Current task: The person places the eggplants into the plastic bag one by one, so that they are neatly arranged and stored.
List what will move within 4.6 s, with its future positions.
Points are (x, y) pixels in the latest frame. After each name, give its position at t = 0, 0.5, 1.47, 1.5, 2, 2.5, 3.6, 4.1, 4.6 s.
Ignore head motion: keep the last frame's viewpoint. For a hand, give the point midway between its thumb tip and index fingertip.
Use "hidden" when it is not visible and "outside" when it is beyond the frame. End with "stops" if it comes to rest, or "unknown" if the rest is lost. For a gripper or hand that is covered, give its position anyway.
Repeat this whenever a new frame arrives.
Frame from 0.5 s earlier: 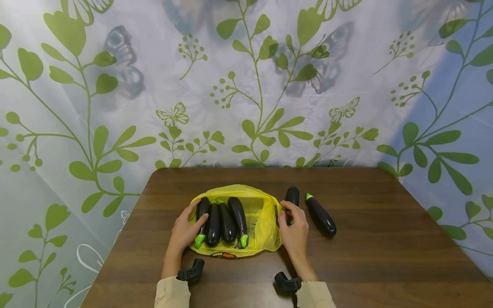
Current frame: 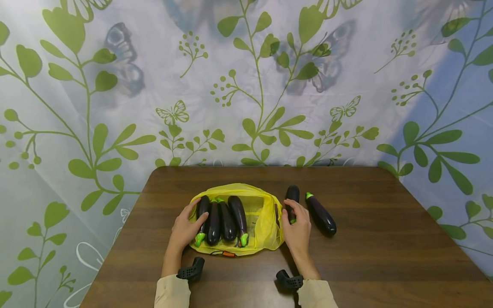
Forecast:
right hand: (288, 207) (291, 207) (294, 207) (294, 207) (294, 208) (293, 209) (295, 208) (297, 208) (298, 205)

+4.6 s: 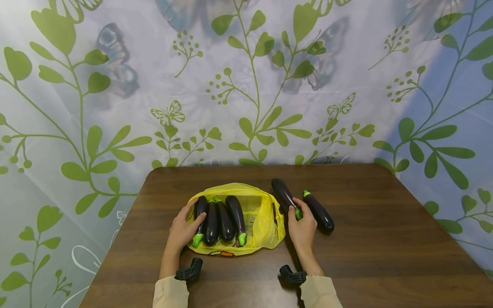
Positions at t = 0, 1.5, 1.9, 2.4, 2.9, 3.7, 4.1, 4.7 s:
dark purple eggplant: (285, 197) (276, 195) (273, 197) (267, 199) (263, 204) (262, 207) (261, 209) (258, 208)
right hand: (296, 203) (292, 201) (289, 202) (286, 204) (281, 206) (277, 208) (274, 210) (271, 213)

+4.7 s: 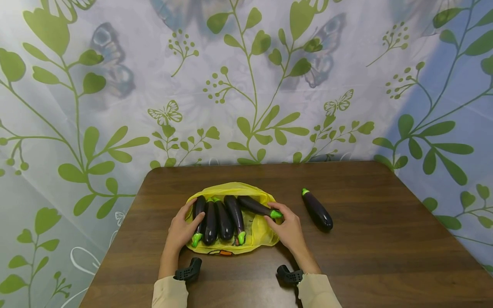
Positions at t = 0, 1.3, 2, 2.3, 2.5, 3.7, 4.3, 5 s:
dark purple eggplant: (257, 207) (249, 210) stops
right hand: (270, 212) (258, 219) (254, 223) (253, 224) (253, 224) (263, 216) (269, 211) (272, 209)

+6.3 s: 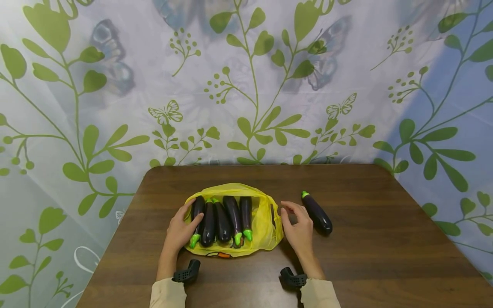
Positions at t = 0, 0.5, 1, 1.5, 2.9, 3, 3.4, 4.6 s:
dark purple eggplant: (317, 214) (317, 214) (317, 214) (317, 214) (314, 210) (314, 211) (312, 208) (305, 204)
right hand: (286, 208) (293, 206) (298, 205) (305, 204) (316, 207) (316, 208) (316, 209) (314, 204)

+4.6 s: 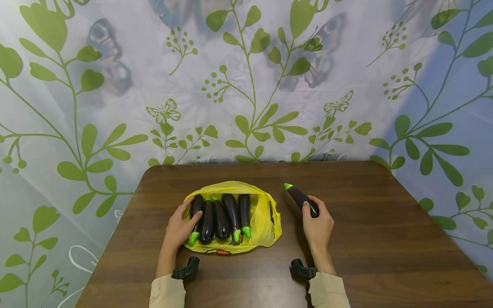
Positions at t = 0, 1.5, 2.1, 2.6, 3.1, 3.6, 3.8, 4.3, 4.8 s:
dark purple eggplant: (303, 200) (287, 206) (279, 208) (276, 209) (269, 210) (265, 212) (263, 213) (259, 214) (257, 217)
right hand: (311, 200) (297, 204) (287, 207) (279, 208) (271, 211) (265, 212) (262, 214) (257, 218) (262, 214)

